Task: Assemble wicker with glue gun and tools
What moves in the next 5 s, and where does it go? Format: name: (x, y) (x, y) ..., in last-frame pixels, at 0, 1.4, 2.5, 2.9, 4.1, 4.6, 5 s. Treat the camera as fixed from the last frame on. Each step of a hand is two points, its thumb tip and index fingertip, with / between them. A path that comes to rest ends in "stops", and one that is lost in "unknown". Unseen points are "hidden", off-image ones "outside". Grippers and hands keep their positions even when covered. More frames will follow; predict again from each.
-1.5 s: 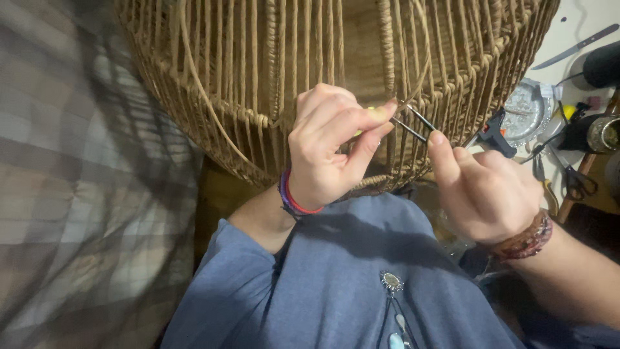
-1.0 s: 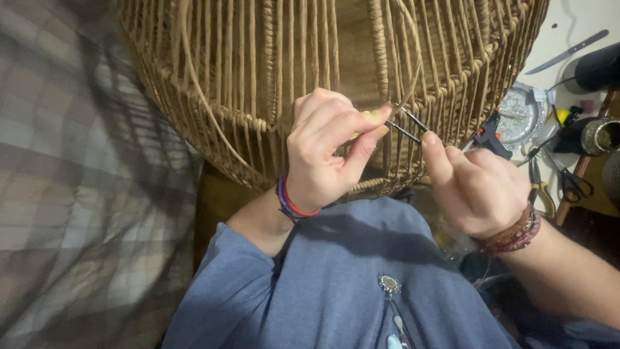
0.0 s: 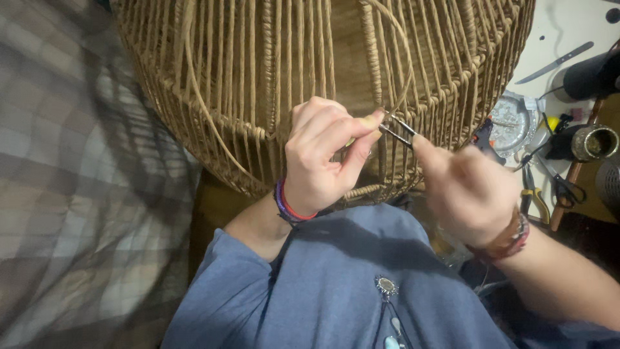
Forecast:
black tweezers: (408, 138) (406, 139) (410, 146) (407, 135) (430, 168) (426, 164) (429, 158)
loose wicker cord: (410, 66) (407, 63) (407, 64) (409, 66) (392, 85) (404, 91) (413, 92)
left hand: (375, 129)/(379, 121) (374, 130)/(377, 122) (374, 130)/(378, 121) (378, 133)/(382, 121) (379, 155)/(375, 145) (383, 155)/(382, 146) (385, 140)/(389, 141)
right hand: (449, 168)/(447, 143) (429, 152)/(418, 139) (427, 154)/(417, 138) (428, 171)/(416, 137) (451, 173)/(446, 170) (452, 168)/(440, 169) (458, 179)/(438, 162)

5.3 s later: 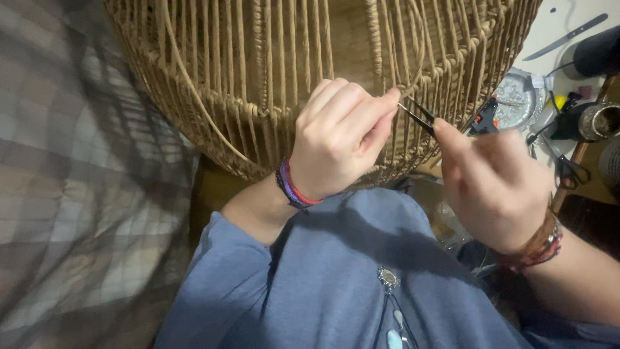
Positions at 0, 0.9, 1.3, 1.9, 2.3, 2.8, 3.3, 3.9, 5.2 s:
black tweezers: (428, 121) (424, 118) (440, 134) (421, 113) (439, 132) (444, 140) (443, 118) (435, 137) (424, 111)
loose wicker cord: (422, 47) (424, 36) (425, 37) (421, 31) (427, 18) (425, 19) stops
left hand: (387, 99)/(396, 101) (385, 103)/(393, 92) (382, 101)/(394, 92) (381, 100)/(393, 94) (385, 103)/(395, 94) (394, 110)/(397, 94) (402, 99)/(410, 97) (384, 105)/(410, 92) (384, 98)/(408, 85)
right hand: (461, 144)/(438, 128) (447, 162)/(438, 122) (432, 132)/(434, 118) (441, 126)/(433, 119) (432, 131)/(432, 115) (435, 140)/(434, 120) (462, 139)/(441, 133) (433, 155)/(426, 127) (439, 134)/(425, 115)

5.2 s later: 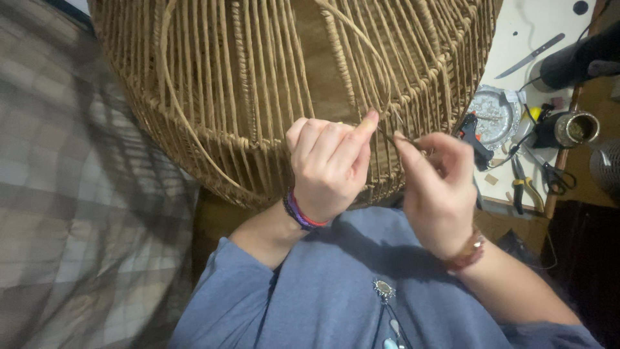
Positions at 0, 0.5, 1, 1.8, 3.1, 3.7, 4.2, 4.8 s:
black tweezers: (398, 137) (406, 136) (412, 155) (508, 186) (406, 158) (413, 153) (413, 150) (433, 155)
loose wicker cord: (384, 66) (383, 68) (387, 64) hidden (379, 88) (387, 82) stops
left hand: (359, 129)/(378, 117) (361, 126)/(377, 119) (359, 125)/(373, 119) (502, 174)/(509, 163) (367, 142)/(369, 138) (375, 132)/(378, 131) (375, 126)/(380, 128) (370, 124)/(383, 122)
right hand: (414, 156)/(399, 140) (409, 156)/(395, 136) (412, 174)/(401, 147) (508, 192)/(498, 182) (427, 161)/(420, 156) (431, 159)/(426, 150) (432, 163)/(423, 148) (430, 156)/(423, 140)

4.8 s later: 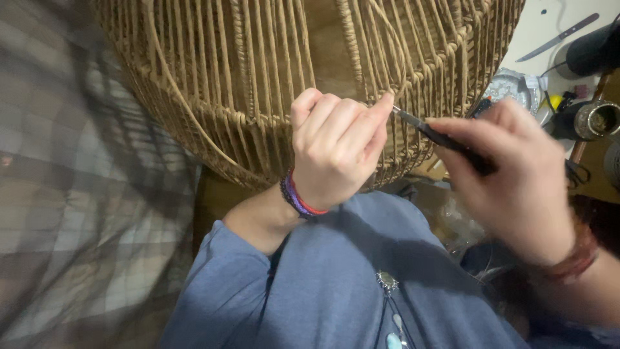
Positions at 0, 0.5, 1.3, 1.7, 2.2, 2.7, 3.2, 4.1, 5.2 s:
black tweezers: (444, 141) (434, 138) (414, 114) (432, 140) (464, 160) (529, 165) (518, 165) stops
dark gray staple gun: (503, 168) (503, 168) (503, 168) (503, 168) (503, 168) (480, 165) (465, 172) (466, 155) (421, 151)
loose wicker cord: (402, 50) (401, 45) (403, 43) (407, 41) (349, 55) (349, 55) (349, 55) (349, 55) (376, 55)
left hand: (376, 103)/(391, 101) (375, 101)/(391, 99) (377, 99)/(389, 99) (382, 102)/(392, 102) (427, 165)/(425, 154) (489, 178)/(471, 169) (471, 187)/(463, 193) (330, 175)/(314, 135) (333, 131)/(340, 131)
right hand: (440, 141)/(434, 124) (435, 142)/(430, 120) (438, 129)/(428, 117) (428, 144)/(427, 123) (483, 182)/(486, 166) (538, 190)/(543, 167) (510, 180)/(515, 176) (447, 182)/(442, 160) (400, 157)/(411, 122)

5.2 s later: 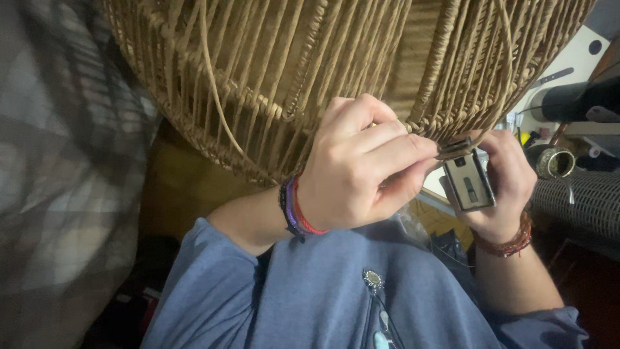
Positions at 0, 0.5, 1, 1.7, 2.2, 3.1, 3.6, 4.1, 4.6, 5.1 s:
dark gray staple gun: (467, 176) (465, 179) (464, 173) (465, 195) (492, 198) (451, 182) stops
yellow-handled pliers: (495, 195) (495, 195) (495, 195) (495, 195) (495, 195) (497, 189) (500, 199) (509, 206) (468, 180) (461, 187)
loose wicker cord: (509, 78) (511, 80) (513, 79) (491, 62) hidden hidden hidden (463, 74) (467, 89) (475, 99)
left hand: (433, 153)/(432, 152) (435, 155)/(434, 154) (432, 156)/(432, 152) (467, 219)/(466, 201) (510, 213)/(491, 192) (440, 189)/(459, 167) (552, 187)/(564, 180) (471, 210)/(433, 147) (460, 179)/(461, 172) (453, 183)/(462, 166)
right hand: (449, 180)/(462, 145) (451, 174)/(463, 144) (454, 174)/(468, 140) (464, 207)/(477, 181) (487, 226)/(508, 205) (493, 210)/(514, 193) (479, 210)/(511, 202) (506, 223)/(509, 217) (464, 195)/(464, 164) (457, 187)/(452, 160)

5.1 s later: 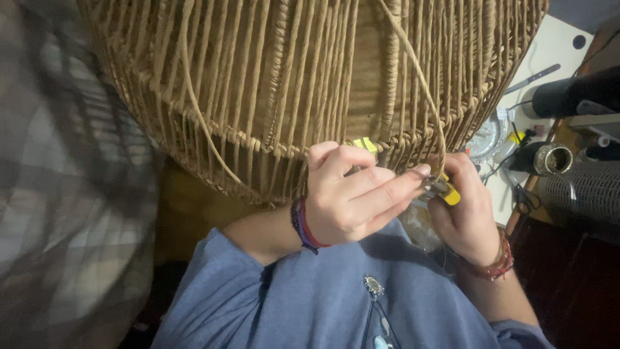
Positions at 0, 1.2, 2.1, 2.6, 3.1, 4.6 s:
yellow-handled pliers: (444, 190) (477, 177) (527, 200) (506, 202) (512, 189) (525, 198)
hot glue gun: (462, 145) (462, 145) (462, 145) (462, 145) (454, 141) (519, 140)
loose wicker cord: (434, 109) (393, 110) hidden hidden hidden hidden
left hand: (415, 189)/(423, 172) (383, 221)/(381, 218) (453, 191)/(465, 191) (505, 171)/(515, 163) (486, 159)/(485, 162) (501, 160)/(501, 156)
right hand: (440, 190)/(431, 165) (487, 197)/(480, 166) (523, 218)/(527, 200) (499, 209)/(511, 213) (504, 196)/(522, 194) (511, 153)/(522, 158)

